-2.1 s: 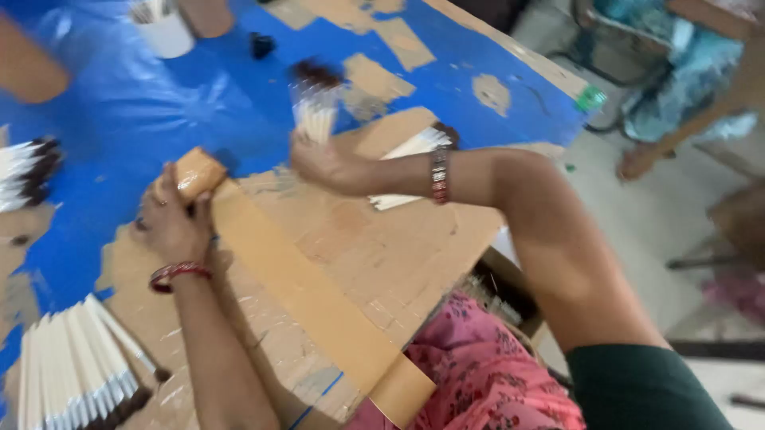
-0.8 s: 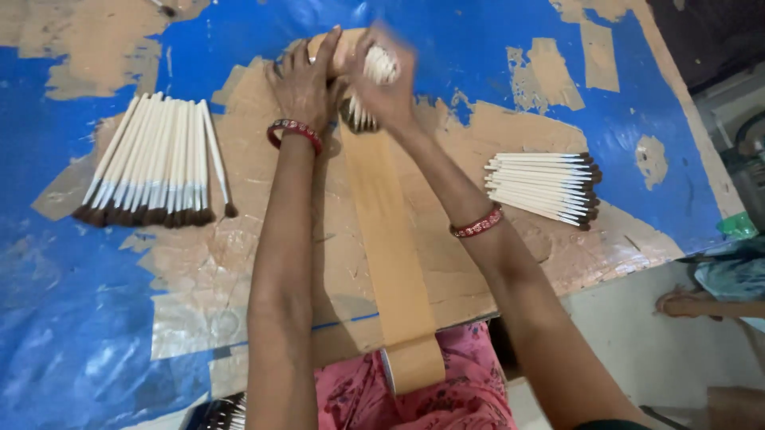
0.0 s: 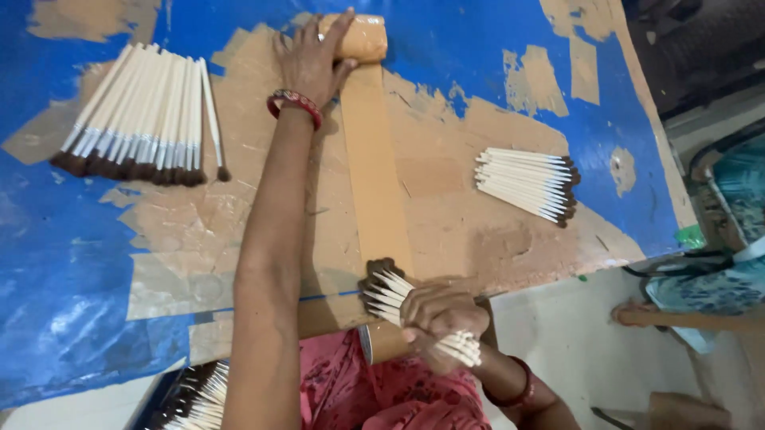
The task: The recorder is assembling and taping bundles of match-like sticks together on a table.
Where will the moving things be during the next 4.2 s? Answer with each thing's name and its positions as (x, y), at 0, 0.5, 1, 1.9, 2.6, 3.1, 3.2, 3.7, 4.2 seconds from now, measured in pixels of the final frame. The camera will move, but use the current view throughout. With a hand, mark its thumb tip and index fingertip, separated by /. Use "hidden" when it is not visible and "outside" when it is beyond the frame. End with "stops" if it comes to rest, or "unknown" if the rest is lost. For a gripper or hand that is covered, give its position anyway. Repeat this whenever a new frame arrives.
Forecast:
bundle of white-handled brushes: (418, 313) (400, 190) (380, 46) (463, 351) (410, 164) (374, 36) (366, 43) (418, 281) (439, 308)
rolled-up wad of brown tape: (355, 38) (354, 27) (354, 18) (354, 28) (353, 15) (349, 9) (342, 10) (355, 12) (356, 14)
left hand: (354, 61)/(347, 9) (354, 52)/outside (357, 42)/outside (352, 48)/(359, 5) (352, 37)/outside (349, 35)/outside (346, 37)/outside (352, 37)/outside (355, 38)/outside
right hand: (412, 330)/(438, 342) (395, 159)/(419, 165) (364, 9)/(383, 22) (454, 373)/(485, 372) (400, 132)/(407, 135) (353, 21)/(362, 17) (347, 16)/(354, 3) (388, 273)/(402, 266) (461, 275)/(469, 276)

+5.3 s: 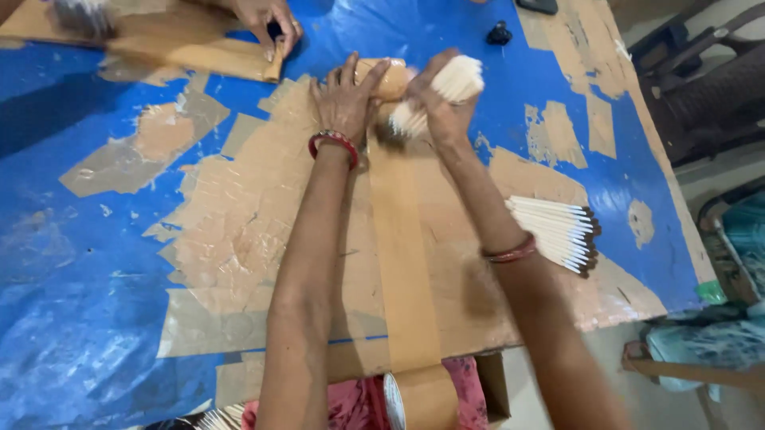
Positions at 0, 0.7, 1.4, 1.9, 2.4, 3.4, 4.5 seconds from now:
bundle of white-handled brushes: (433, 99) (545, 419) (465, 174) (430, 131) (519, 143) (531, 172) (531, 172)
rolled-up wad of brown tape: (381, 79) (382, 99) (386, 85) (395, 85) (382, 92) (413, 155) (427, 305)
roll of brown packing tape: (421, 398) (421, 398) (421, 398) (421, 398) (421, 398) (421, 398) outside
left hand: (377, 99)/(386, 59) (376, 112)/(382, 79) (378, 111)/(393, 75) (384, 107)/(401, 72) (372, 117)/(393, 85) (431, 158)/(418, 138) (445, 329)/(442, 280)
right hand: (400, 89)/(413, 84) outside (460, 161)/(472, 166) (405, 100)/(419, 98) (471, 155)/(479, 131) (477, 194)/(485, 147) outside/(444, 426)

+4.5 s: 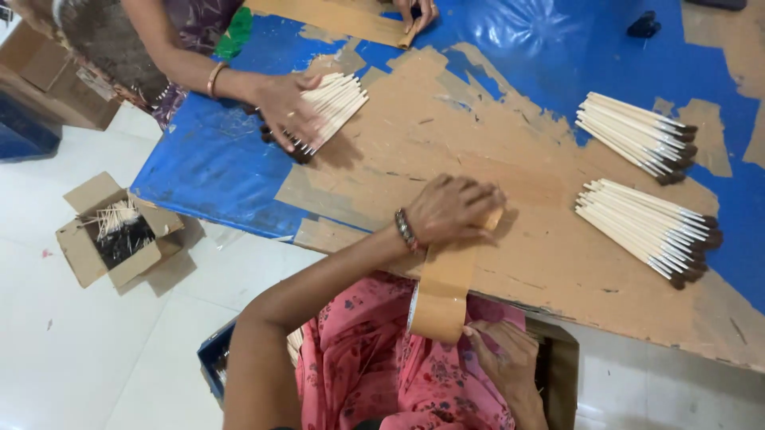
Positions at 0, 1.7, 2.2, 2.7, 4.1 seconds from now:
bundle of white-handled brushes: (649, 229) (649, 229) (649, 229) (649, 229) (704, 265)
rolled-up wad of brown tape: (480, 213) (502, 75) (503, 64) (514, 77) (510, 76)
roll of brown packing tape: (438, 313) (453, 324) stops
left hand: (492, 236)/(498, 195) (492, 97)/(508, 56) (500, 86)/(500, 40) (500, 93)/(506, 45) (500, 92)/(495, 47)

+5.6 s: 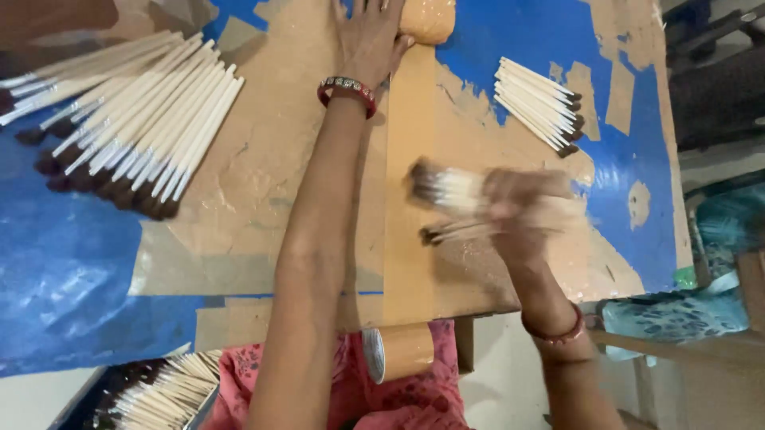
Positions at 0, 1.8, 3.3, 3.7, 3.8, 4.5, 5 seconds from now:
bundle of white-handled brushes: (540, 105) (540, 105) (540, 105) (540, 105) (540, 105) (540, 105) (540, 139)
bundle of white-handled brushes: (493, 201) (531, 392) hidden hidden hidden hidden hidden
rolled-up wad of brown tape: (423, 18) hidden hidden (423, 25) (418, 24) (417, 25) (424, 53)
right hand: (470, 217)/(490, 218) (528, 369)/(535, 367) (610, 407)/(620, 397) unknown

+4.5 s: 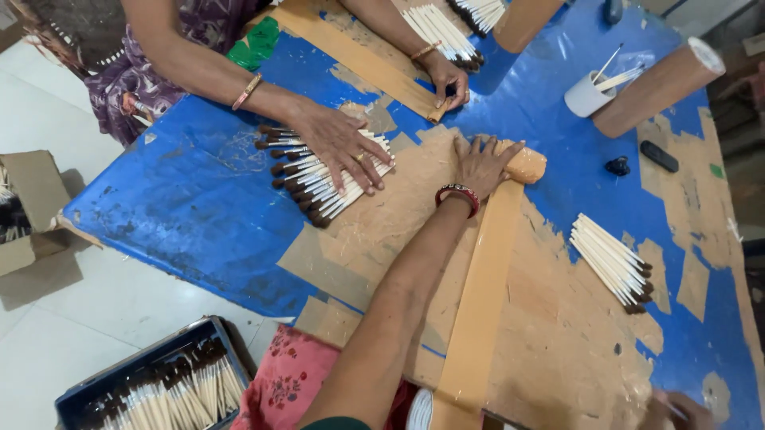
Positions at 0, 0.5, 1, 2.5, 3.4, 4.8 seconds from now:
bundle of white-handled brushes: (612, 262) (608, 282) (609, 280) (659, 294) (543, 198) (555, 395)
rolled-up wad of brown tape: (521, 162) (522, 181) (527, 172) (529, 174) (517, 173) (517, 175)
left hand: (507, 175)/(523, 141) (508, 196)/(521, 159) (510, 187)/(523, 148) (516, 186)/(526, 150) (512, 190)/(523, 154) (508, 190)/(517, 155)
right hand: (656, 390)/(664, 396) (599, 308)/(626, 264) (601, 294)/(599, 233) (609, 301)/(607, 299) (542, 164)/(558, 176) (594, 429)/(607, 418)

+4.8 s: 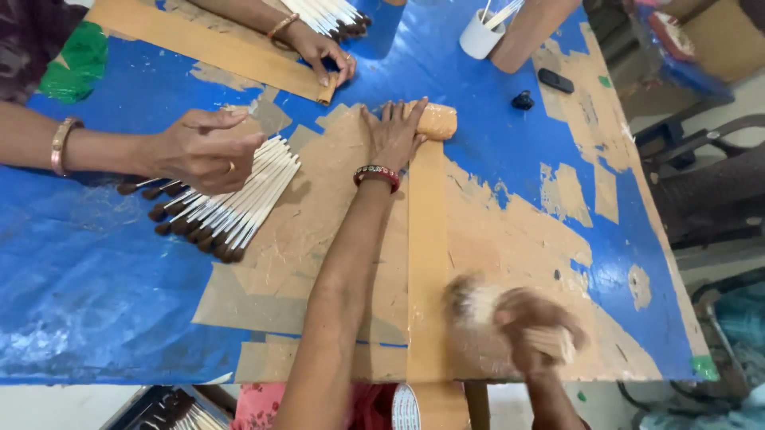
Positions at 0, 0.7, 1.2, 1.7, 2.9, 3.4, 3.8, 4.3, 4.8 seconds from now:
bundle of white-handled brushes: (512, 320) (503, 142) (454, 135) (485, 201) (454, 238) (441, 145) (463, 321) (482, 329) (485, 198)
right hand: (546, 346)/(556, 332) (490, 124)/(504, 139) (451, 108)/(467, 115) (483, 193)/(496, 182) (441, 228)/(459, 221) (435, 123)/(451, 119) (486, 299)/(482, 299) (478, 335)/(486, 337) (461, 186)/(472, 191)

